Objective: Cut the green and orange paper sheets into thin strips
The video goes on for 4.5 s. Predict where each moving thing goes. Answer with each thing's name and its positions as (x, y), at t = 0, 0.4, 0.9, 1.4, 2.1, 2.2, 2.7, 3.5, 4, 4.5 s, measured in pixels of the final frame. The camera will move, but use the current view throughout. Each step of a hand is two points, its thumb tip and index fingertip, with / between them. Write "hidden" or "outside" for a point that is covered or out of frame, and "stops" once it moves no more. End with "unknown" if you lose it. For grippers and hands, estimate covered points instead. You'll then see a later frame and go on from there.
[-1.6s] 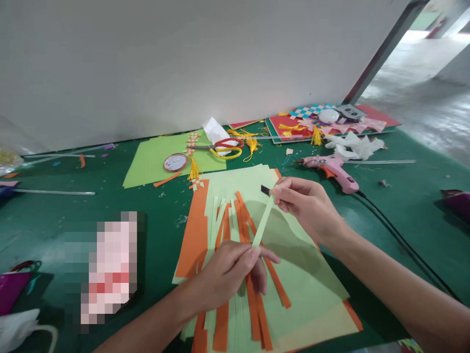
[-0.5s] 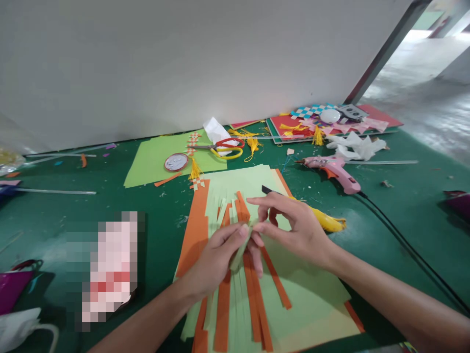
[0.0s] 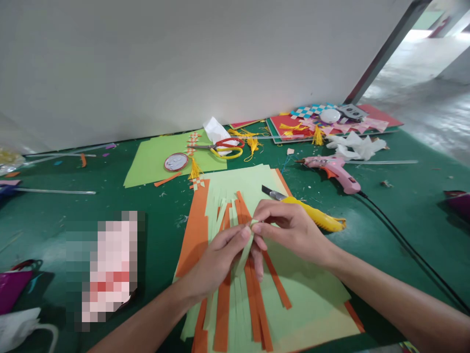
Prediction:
light green paper strip: (245, 252) (246, 252) (247, 252) (248, 253) (266, 218) (266, 216) (267, 216) (254, 235) (250, 233) (253, 231)
left hand: (249, 227)/(261, 253) (251, 227)/(261, 252) (252, 228)/(260, 253) (258, 235)/(268, 259) (260, 239)/(266, 266) (260, 238)/(264, 267) (259, 237)/(268, 262) (258, 233)/(273, 251) (255, 231)/(264, 250) (257, 233)/(266, 256)
right hand: (251, 226)/(253, 234) (252, 228)/(259, 238) (253, 228)/(258, 238) (255, 225)/(259, 234) (275, 192)/(282, 203) (276, 192)/(283, 202) (278, 188)/(285, 197) (260, 218)/(269, 227) (258, 213)/(256, 220) (261, 212)/(265, 220)

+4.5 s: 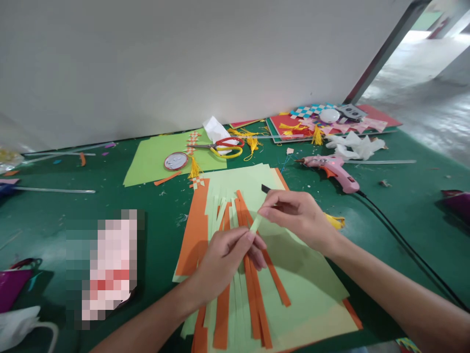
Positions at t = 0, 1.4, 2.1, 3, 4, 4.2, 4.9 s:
light green paper strip: (253, 229) (268, 208) (266, 247) (263, 251) (264, 257) stops
left hand: (257, 231)/(265, 254) (250, 226)/(250, 240) (224, 209)/(231, 230) (221, 205)/(222, 194) (211, 215)/(216, 195) (211, 215)/(216, 196) (241, 216)/(240, 201)
right hand: (261, 211)/(265, 219) (288, 178)/(294, 187) (272, 209)/(281, 216) (266, 214)/(262, 215) (257, 218)/(251, 213) (257, 218)/(250, 213) (247, 218)/(248, 223)

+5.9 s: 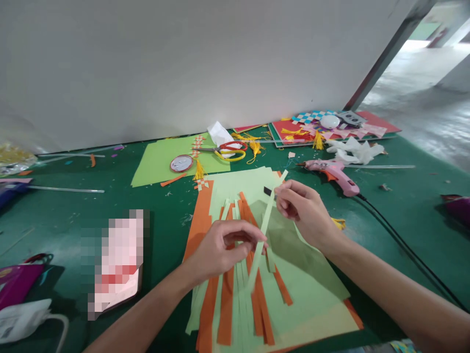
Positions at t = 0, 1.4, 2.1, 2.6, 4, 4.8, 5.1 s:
light green paper strip: (264, 231) (257, 225) (254, 230) (253, 253) (249, 252) stops
left hand: (254, 246)/(265, 245) (259, 233)/(250, 242) (259, 228)/(260, 239) (259, 225)/(259, 231) (260, 230)/(262, 243) stops
right hand: (275, 190)/(284, 201) (261, 224)/(263, 233) (257, 224)/(255, 237) (257, 227)/(252, 239) (256, 231)/(265, 244) (256, 233)/(263, 244) (257, 233)/(259, 243)

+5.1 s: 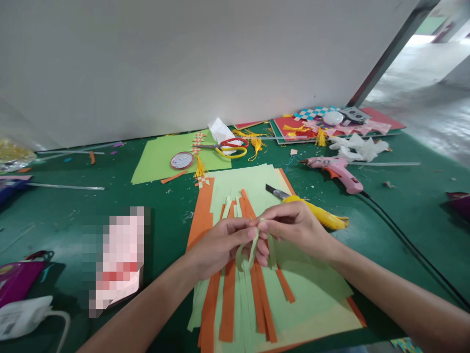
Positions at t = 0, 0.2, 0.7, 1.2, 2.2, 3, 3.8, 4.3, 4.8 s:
light green paper strip: (272, 252) (272, 252) (272, 252) (272, 252) (272, 252) (272, 252) (272, 252) (272, 252) (253, 256)
light green paper strip: (251, 251) (251, 251) (253, 243) (254, 236) (268, 212) (267, 211) (270, 207) (273, 198) (272, 202)
left hand: (261, 229)/(265, 241) (261, 230)/(265, 242) (262, 227)/(269, 235) (265, 230)/(267, 248) (264, 230)/(268, 245) (262, 228)/(269, 246) (259, 227)/(266, 241) (252, 227)/(255, 226) (261, 258)/(253, 253)
right hand: (259, 231)/(262, 241) (260, 231)/(262, 240) (257, 220)/(259, 230) (258, 212)/(263, 223) (281, 187)/(279, 196) (283, 184)/(278, 190) (284, 182)/(286, 193) (294, 174)/(304, 194) (290, 176)/(296, 193)

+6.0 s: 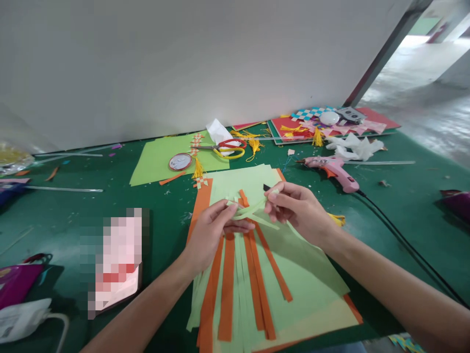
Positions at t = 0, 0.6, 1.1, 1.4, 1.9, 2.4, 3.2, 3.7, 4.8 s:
light green paper strip: (253, 217) (256, 214) (255, 216) (255, 211) (253, 214) (257, 217) (264, 249) (263, 256) (253, 256)
light green paper strip: (252, 209) (254, 211) (253, 214) (253, 210) (252, 213) (256, 215) (267, 246) (266, 254) (250, 256)
left hand: (240, 204)/(240, 214) (237, 202)/(235, 210) (239, 205)/(240, 213) (234, 200)/(238, 212) (244, 208)/(240, 217) (246, 214)/(247, 213) (252, 221)/(250, 229) (261, 231)/(259, 236) (259, 225)/(267, 241)
right hand: (269, 195)/(270, 201) (254, 219)/(256, 212) (256, 216)/(256, 221) (259, 210)/(263, 219) (255, 213)/(261, 221) (254, 216)/(265, 233) (258, 218)/(255, 218) (257, 226)/(255, 225) (259, 224)/(258, 227)

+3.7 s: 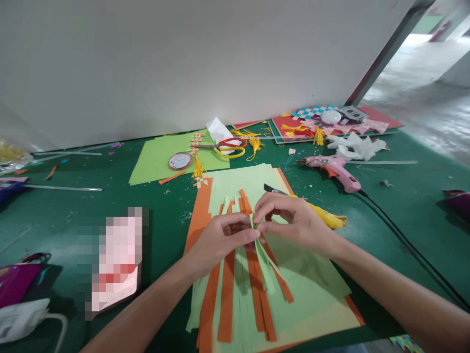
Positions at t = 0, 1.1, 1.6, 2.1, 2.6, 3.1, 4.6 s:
light green paper strip: (264, 257) (254, 256) (246, 256) (245, 254) (245, 254) (243, 251) (317, 260)
light green paper strip: (267, 255) (251, 256) (246, 256) (245, 254) (245, 254) (243, 251) (320, 260)
left hand: (262, 231)/(260, 236) (260, 225)/(268, 241) (259, 226)/(270, 238) (260, 227)/(268, 241) (259, 228)/(265, 243) (256, 222)/(263, 239) (232, 202)/(238, 208)
right hand: (258, 226)/(256, 225) (260, 224)/(259, 227) (257, 224)/(261, 226) (258, 223)/(261, 229) (258, 224)/(261, 230) (259, 220)/(249, 217) (289, 219)/(296, 225)

